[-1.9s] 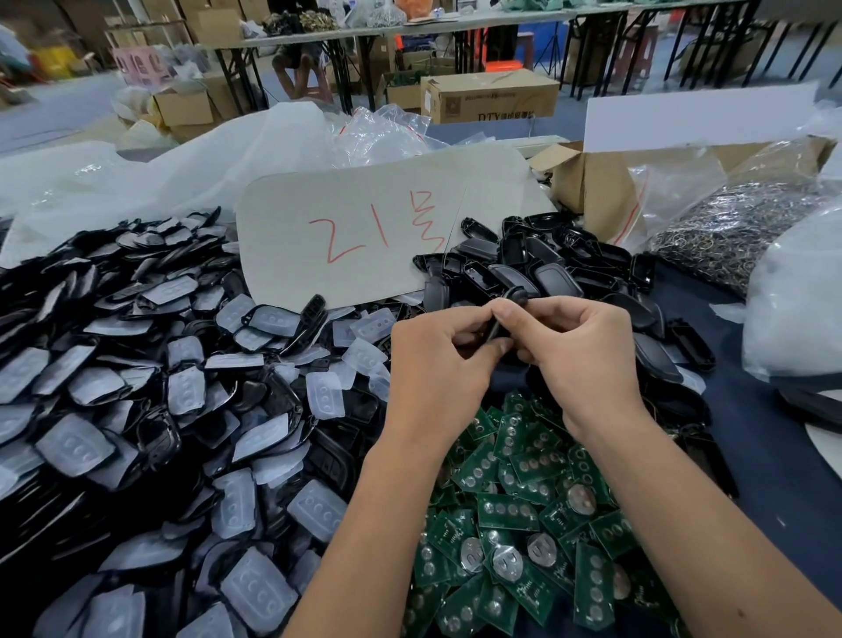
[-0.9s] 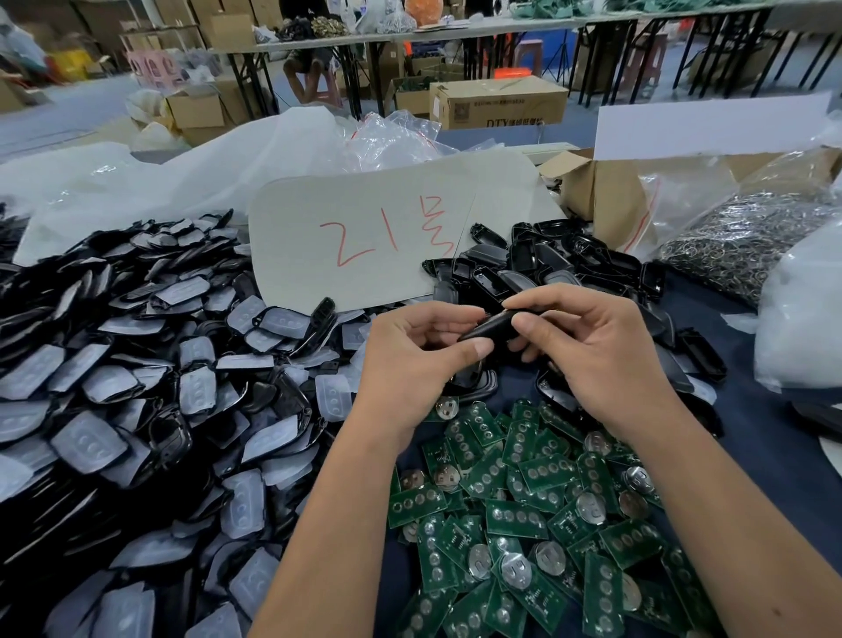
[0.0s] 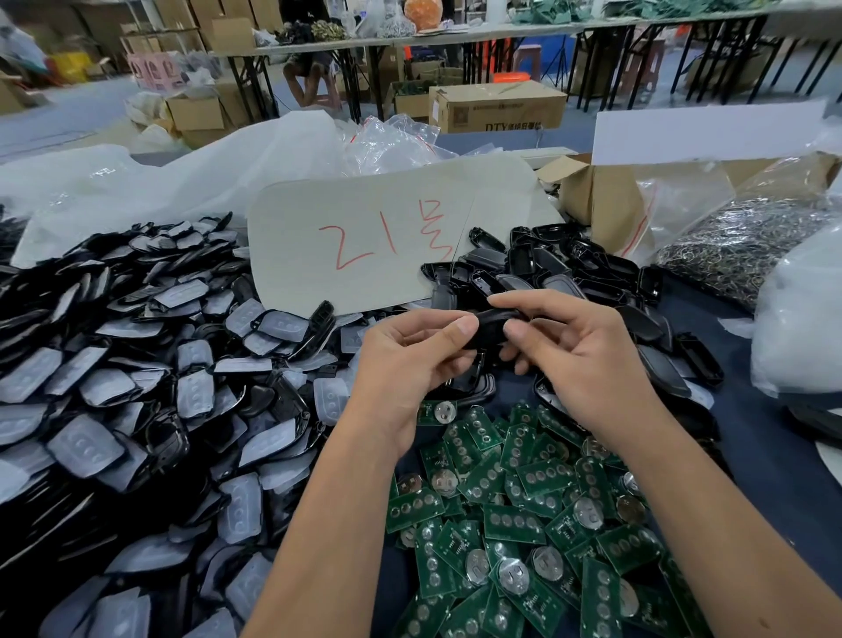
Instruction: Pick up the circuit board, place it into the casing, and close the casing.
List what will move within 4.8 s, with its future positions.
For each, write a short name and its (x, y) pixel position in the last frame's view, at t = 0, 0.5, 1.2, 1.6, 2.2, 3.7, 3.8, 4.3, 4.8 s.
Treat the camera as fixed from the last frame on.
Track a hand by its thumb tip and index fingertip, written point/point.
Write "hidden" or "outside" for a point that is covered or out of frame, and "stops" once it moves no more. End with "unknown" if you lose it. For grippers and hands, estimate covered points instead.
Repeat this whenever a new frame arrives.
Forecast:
left hand: (477, 326)/(477, 323) (459, 307)/(477, 288) (456, 305)/(468, 303) (461, 321)/(465, 311) (475, 323)/(475, 302) (486, 355)/(476, 311) (488, 356)/(481, 315) (490, 345)/(472, 326) (498, 351)/(482, 335)
right hand: (504, 330)/(491, 300) (495, 335)/(496, 298) (489, 346)/(497, 292) (493, 333)/(490, 298) (512, 311)/(501, 291) (483, 356)/(486, 333) (482, 354)/(486, 321) (510, 305)/(496, 329) (512, 307)/(519, 345)

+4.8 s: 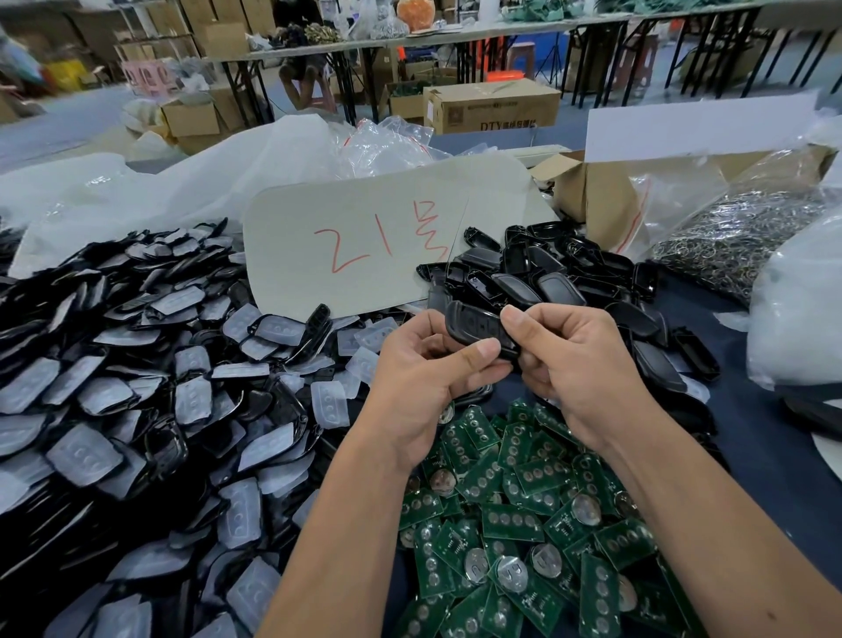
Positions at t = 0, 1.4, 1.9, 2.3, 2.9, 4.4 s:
black key fob: (482, 329) (532, 336) (834, 402) outside outside hidden
black casing shell: hidden hidden hidden (696, 372) (580, 350) (448, 321)
left hand: (493, 351)/(477, 336) (525, 348)/(497, 336) (791, 418)/(796, 429) (683, 367)/(713, 366) (569, 331)/(586, 327) (427, 339)/(440, 312)
right hand: (506, 307)/(514, 345) (547, 306)/(531, 321) (817, 350)/(834, 373) (700, 370)/(702, 373) (567, 362)/(592, 343) (475, 317)/(472, 301)

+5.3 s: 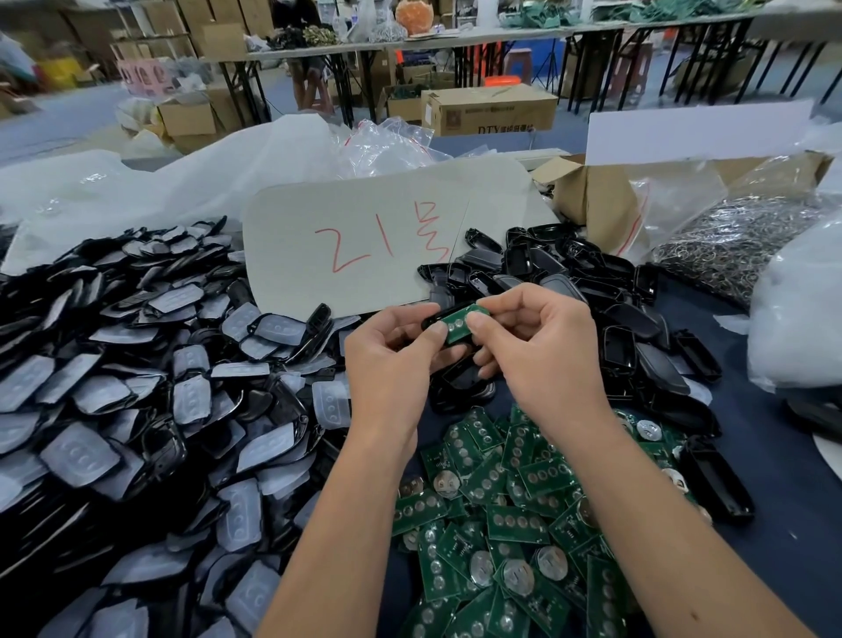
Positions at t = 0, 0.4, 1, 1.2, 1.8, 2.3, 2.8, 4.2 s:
black casing shell: (450, 324) (454, 323) (460, 332) (458, 324) (421, 312) (125, 330) (144, 322) (462, 369)
green circuit board: (460, 324) (463, 323) (461, 334) (459, 325) (422, 314) (131, 332) (139, 321) (462, 369)
black casing cover with button pad: hidden hidden hidden hidden hidden (236, 371) (221, 344) (485, 315)
left hand: (440, 329)/(439, 314) (449, 328)/(443, 314) (447, 339)/(442, 319) (450, 328)/(446, 316) (426, 310)/(429, 318) (136, 314)/(140, 331) (142, 313)/(97, 296) (464, 334)/(474, 343)
right hand: (471, 316)/(478, 315) (472, 312)/(481, 318) (467, 327)/(479, 315) (470, 326)/(477, 325) (443, 319)/(448, 320) (253, 364)/(236, 353) (248, 330)/(241, 339) (495, 326)/(506, 305)

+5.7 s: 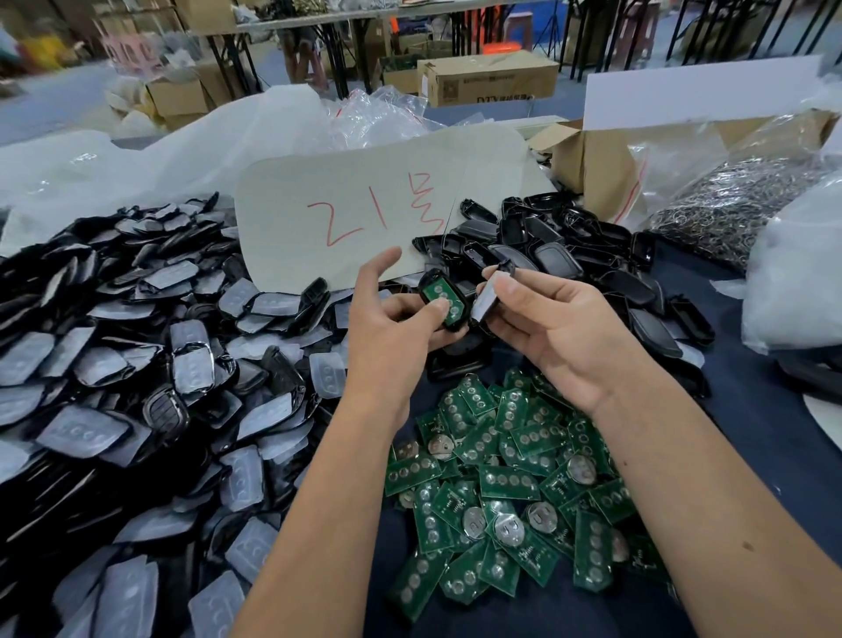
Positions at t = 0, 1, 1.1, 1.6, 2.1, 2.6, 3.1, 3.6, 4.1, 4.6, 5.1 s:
black casing shell: (443, 299) (463, 288) (474, 293) (493, 297) (485, 316) (492, 315) (490, 302) (487, 305) (487, 308) (490, 298) (473, 294)
green circuit board: (443, 299) (463, 286) hidden hidden hidden hidden hidden hidden hidden hidden hidden
black casing cover with button pad: (488, 296) (488, 300) (489, 296) (498, 295) (489, 315) (494, 314) (491, 302) (487, 305) (487, 307) (490, 297) (473, 293)
left hand: (442, 304)/(405, 255) (468, 301)/(450, 295) (478, 304)/(465, 298) (502, 327)/(496, 296) (480, 337)/(492, 305) (488, 331)/(499, 302) (476, 314)/(470, 304) (477, 320)/(469, 306) (467, 326)/(460, 309) (483, 332)/(441, 318) (476, 320)/(448, 286)
right hand: (503, 283)/(484, 277) (489, 291)/(484, 286) (485, 293)/(483, 286) (482, 283)/(499, 290) (502, 296)/(484, 273) (508, 298)/(493, 291) (518, 288)/(498, 281) (516, 300)/(493, 294) (487, 319)/(485, 296) (487, 295)/(484, 275) (463, 315)/(472, 268)

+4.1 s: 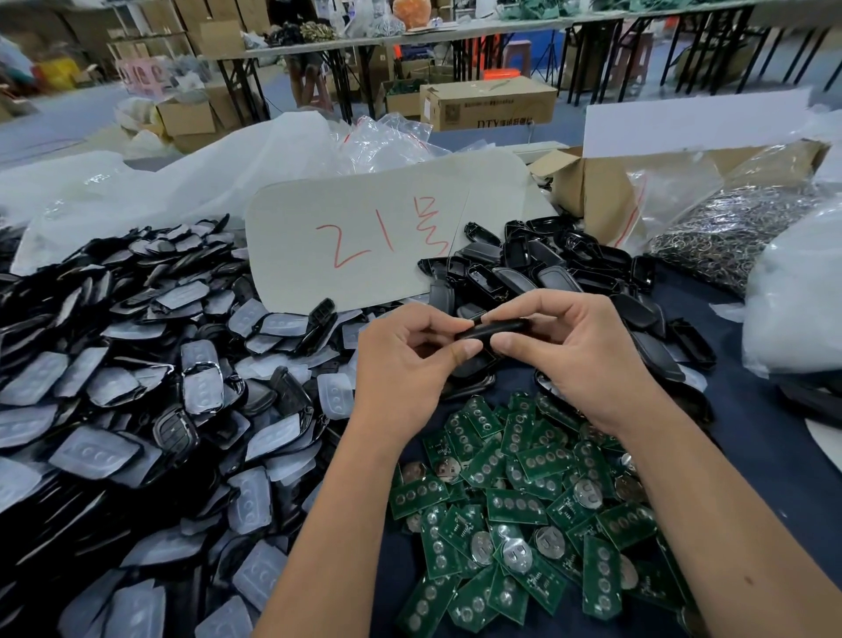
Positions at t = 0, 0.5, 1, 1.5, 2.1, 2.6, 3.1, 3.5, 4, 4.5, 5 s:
black casing shell: (493, 332) (497, 323) (480, 318) (466, 316) (458, 319) (476, 312) (481, 319) (480, 320) (524, 335) (797, 390) (802, 412)
black casing cover with button pad: (493, 330) (497, 321) (480, 317) (465, 314) (458, 318) (476, 311) (481, 318) (480, 319) (525, 333) (797, 388) (802, 410)
left hand: (473, 348)/(467, 332) (489, 355)/(449, 341) (482, 343)/(455, 310) (481, 339)/(459, 323) (459, 320)/(458, 296) (465, 317)/(458, 300) (465, 326)/(461, 308) (454, 321)/(458, 314) (507, 332)/(500, 308) (774, 371)/(799, 374) (648, 376)/(698, 365)
right hand: (494, 342)/(491, 319) (494, 320)/(490, 300) (470, 339)/(479, 293) (493, 306)/(486, 328) (476, 337)/(463, 311) (470, 335)/(480, 295) (505, 294)/(496, 328) (497, 298)/(487, 332) (543, 314)/(526, 326) (827, 350)/(805, 354) (687, 447)/(696, 411)

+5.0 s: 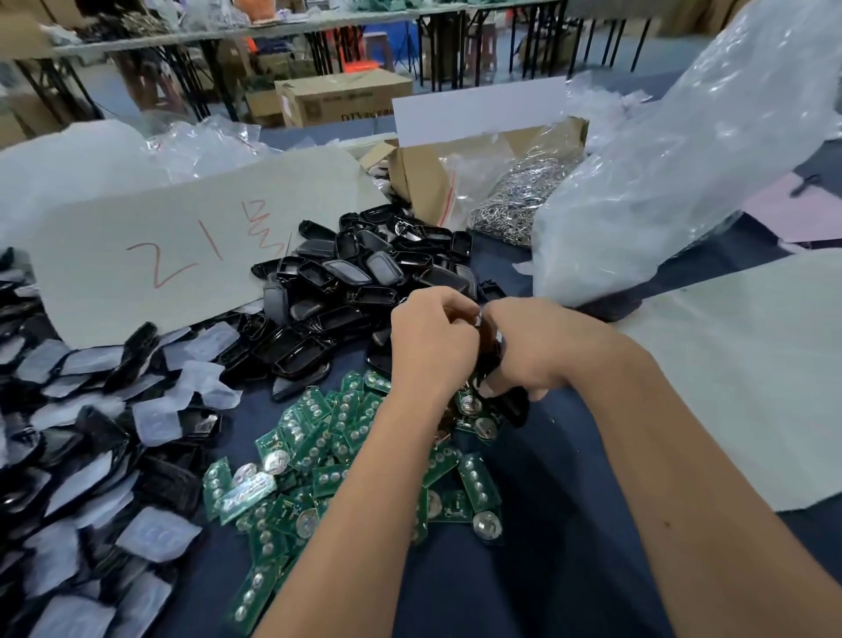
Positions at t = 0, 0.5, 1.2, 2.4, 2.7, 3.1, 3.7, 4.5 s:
black casing shell: (572, 338) (578, 354) stops
black casing shell: (487, 345) (348, 346) (265, 349) (294, 330) (292, 334) (292, 334) (286, 340) (169, 318)
green circuit board: hidden hidden hidden (314, 319) (298, 329) (298, 328) (285, 338) (178, 323)
left hand: (451, 335)/(484, 318) (350, 320)/(355, 318) (231, 327)/(240, 336) (273, 342)/(275, 328) (274, 342)/(282, 328) (275, 340)/(283, 327) (280, 339)/(270, 333) (164, 314)/(163, 293)
right hand: (486, 388)/(492, 356) (346, 362)/(349, 315) (298, 445)/(307, 429) (306, 305)/(319, 306) (300, 310)/(314, 315) (297, 310)/(311, 312) (290, 325)/(311, 306) (210, 337)/(224, 312)

